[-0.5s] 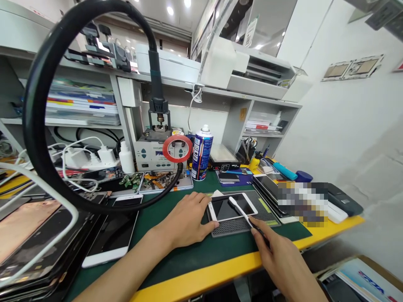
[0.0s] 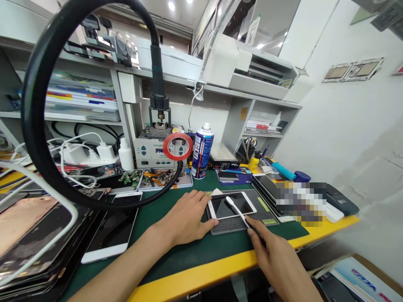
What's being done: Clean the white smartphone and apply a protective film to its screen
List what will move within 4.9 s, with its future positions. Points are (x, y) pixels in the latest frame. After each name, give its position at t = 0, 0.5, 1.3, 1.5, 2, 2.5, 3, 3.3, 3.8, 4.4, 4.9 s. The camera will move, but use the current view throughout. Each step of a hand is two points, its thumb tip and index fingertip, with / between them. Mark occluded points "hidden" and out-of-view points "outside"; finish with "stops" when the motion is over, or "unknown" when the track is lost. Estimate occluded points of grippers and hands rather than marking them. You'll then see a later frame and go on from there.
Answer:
white cleaning brush: (244, 219) (235, 222) (249, 220) (249, 220) (244, 223) (245, 223) (250, 221) (250, 221) (249, 221) (249, 221) (248, 216)
right hand: (253, 229)/(245, 218) (245, 233)/(237, 223) (258, 230)/(251, 219) (258, 230)/(251, 219) (253, 234)/(246, 222) (253, 233)/(247, 221) (257, 232)/(251, 220) (257, 231)/(251, 220) (257, 232)/(251, 220) (256, 231)/(250, 220) (256, 221)/(249, 212)

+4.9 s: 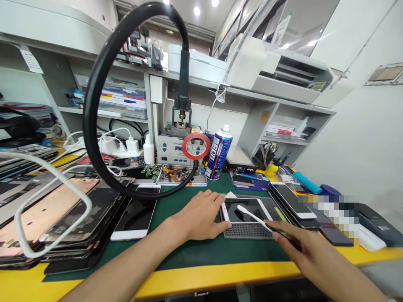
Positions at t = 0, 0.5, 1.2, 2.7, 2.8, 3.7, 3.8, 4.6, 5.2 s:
white cleaning brush: (263, 224) (234, 186) (226, 187) stops
small white wipe: (230, 195) (230, 195) (230, 195) (238, 197) (237, 200) (234, 202) (230, 202) (246, 201) (258, 202)
right hand: (273, 231)/(265, 221) (245, 189)/(244, 191) (232, 191)/(232, 195) (237, 191)/(239, 197) (237, 192)/(239, 196) (231, 198)/(236, 200) (228, 197)/(232, 199) (236, 188)/(248, 197) (248, 189)/(259, 200)

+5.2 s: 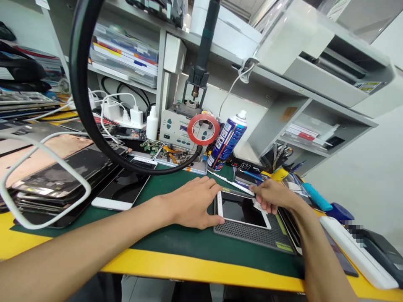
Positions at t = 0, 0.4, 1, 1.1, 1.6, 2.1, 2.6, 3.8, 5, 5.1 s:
small white wipe: (258, 205) (259, 217) (246, 214) (246, 214) (250, 210) (228, 202) (219, 211) hidden hidden hidden
left hand: (225, 222)/(224, 191) (224, 222)/(225, 192) (224, 223)/(224, 191) (224, 223)/(225, 191) (224, 223)/(225, 192) (203, 192)/(210, 193) (202, 191)/(203, 196) (203, 196)/(205, 197) (204, 195)/(206, 195) (204, 195)/(206, 194)
right hand: (249, 189)/(260, 203) (245, 195)/(260, 215) (237, 184)/(249, 207) (235, 185)/(246, 209) (238, 186)/(247, 204) (214, 182)/(222, 194) (209, 192)/(217, 208) (249, 196)/(264, 217) (220, 177)/(227, 190) (216, 177)/(222, 189)

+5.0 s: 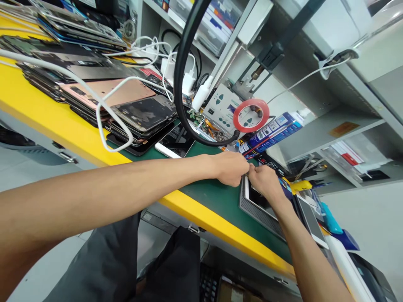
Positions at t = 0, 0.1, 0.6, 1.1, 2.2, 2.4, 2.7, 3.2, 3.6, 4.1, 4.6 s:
right hand: (250, 165)/(250, 179) (247, 164)/(247, 177) (243, 168)/(244, 184) (260, 179)/(263, 196) (259, 181)/(261, 198) (251, 176)/(253, 192) (244, 171)/(245, 186) (242, 175)/(243, 189) (250, 180)/(252, 197) (260, 187)/(262, 205) (265, 190)/(265, 208)

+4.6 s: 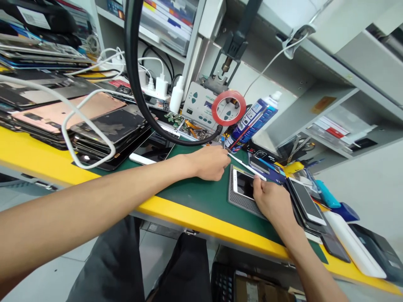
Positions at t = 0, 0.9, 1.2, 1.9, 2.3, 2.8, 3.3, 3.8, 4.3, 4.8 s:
right hand: (254, 179)/(258, 197) (253, 182)/(258, 199) (246, 180)/(251, 199) (230, 173)/(235, 192) (226, 172)/(230, 188) (228, 167)/(232, 181) (231, 161)/(236, 174) (236, 158)/(238, 169) (251, 165)/(252, 178) (263, 170)/(263, 181)

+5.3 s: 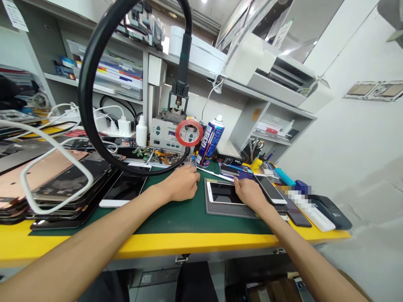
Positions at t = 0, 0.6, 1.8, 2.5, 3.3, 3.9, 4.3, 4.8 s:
right hand: (235, 179)/(240, 189) (237, 184)/(242, 200) (234, 185)/(241, 201) (232, 182)/(239, 196) (227, 180)/(235, 193) (222, 179)/(230, 192) (221, 180)/(229, 192) (217, 183)/(226, 198)

